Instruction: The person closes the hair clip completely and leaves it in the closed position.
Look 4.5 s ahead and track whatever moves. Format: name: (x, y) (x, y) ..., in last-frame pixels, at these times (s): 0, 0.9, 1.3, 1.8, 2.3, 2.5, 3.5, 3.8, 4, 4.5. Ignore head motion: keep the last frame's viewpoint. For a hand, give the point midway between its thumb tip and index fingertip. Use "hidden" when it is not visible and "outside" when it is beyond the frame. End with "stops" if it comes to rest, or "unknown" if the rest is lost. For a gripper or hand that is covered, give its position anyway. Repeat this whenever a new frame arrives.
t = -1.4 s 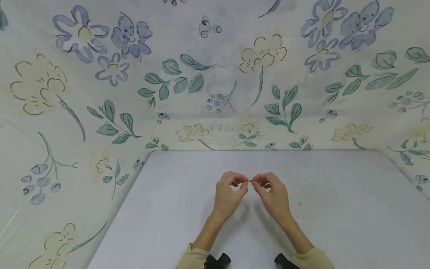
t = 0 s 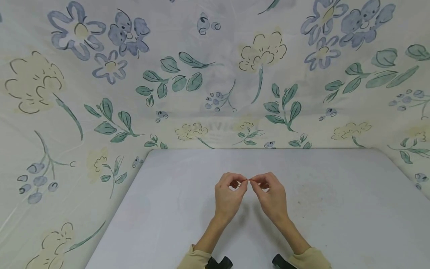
orange snap hair clip: (249, 179) (249, 181) (248, 180) (248, 180) (248, 180) (248, 181) (252, 181) (251, 179) (253, 178) (255, 173)
left hand: (235, 180) (235, 181) (235, 181) (235, 180) (235, 180) (235, 180) (237, 181) (237, 178) (237, 177) (241, 173)

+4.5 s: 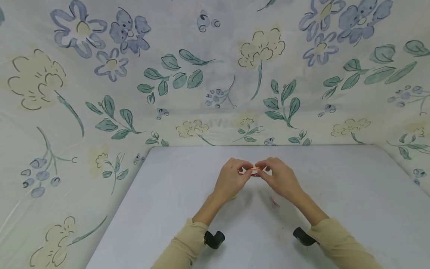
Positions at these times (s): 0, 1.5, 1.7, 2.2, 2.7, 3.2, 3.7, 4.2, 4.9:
orange snap hair clip: (255, 169) (256, 176) stops
left hand: (240, 169) (242, 177) (241, 177) (242, 177) (243, 177) (242, 177) (242, 177) (239, 177) (229, 182)
right hand: (245, 169) (247, 177) (247, 178) (247, 177) (247, 177) (248, 178) (247, 178) (244, 178) (238, 181)

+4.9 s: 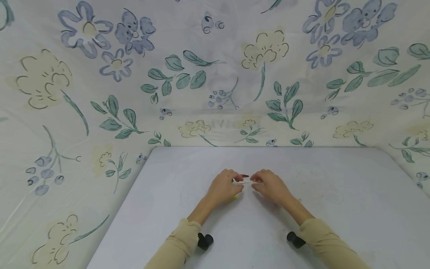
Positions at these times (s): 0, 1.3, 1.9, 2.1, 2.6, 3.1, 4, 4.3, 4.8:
yellow snap hair clip: (236, 197) (236, 197) (233, 200) (233, 200) (232, 198) (231, 197) (231, 194) (231, 191) (234, 187)
left hand: (231, 183) (218, 197) (217, 200) (217, 200) (217, 197) (217, 196) (215, 192) (216, 190) (219, 187)
right hand: (240, 182) (224, 194) (225, 197) (225, 198) (225, 197) (224, 195) (223, 194) (223, 192) (226, 187)

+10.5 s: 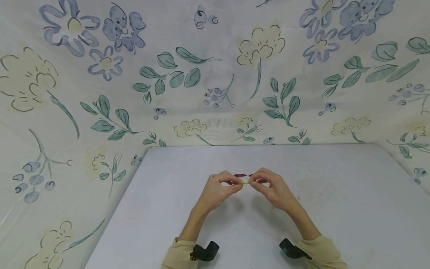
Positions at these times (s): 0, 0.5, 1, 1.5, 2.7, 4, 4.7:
yellow snap hair clip: (245, 182) (245, 183) (245, 183) (245, 182) (246, 184) (244, 171) (242, 178)
left hand: (231, 184) (231, 185) (230, 184) (230, 183) (232, 184) (230, 172) (228, 177)
right hand: (238, 182) (237, 183) (237, 183) (237, 182) (238, 182) (234, 171) (233, 177)

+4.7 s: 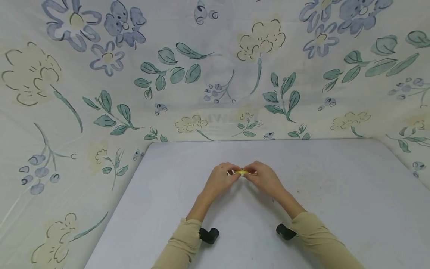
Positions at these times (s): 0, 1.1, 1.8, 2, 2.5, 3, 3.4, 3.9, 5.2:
yellow snap hair clip: (243, 173) (242, 179) (243, 180) (243, 180) (243, 181) (242, 181) (242, 182) (242, 182) hidden
left hand: (229, 172) (229, 179) (228, 180) (228, 180) (227, 179) (228, 179) (227, 179) (227, 178) (243, 177)
right hand: (233, 172) (233, 180) (233, 180) (232, 180) (232, 181) (231, 181) (233, 180) (239, 177) (260, 181)

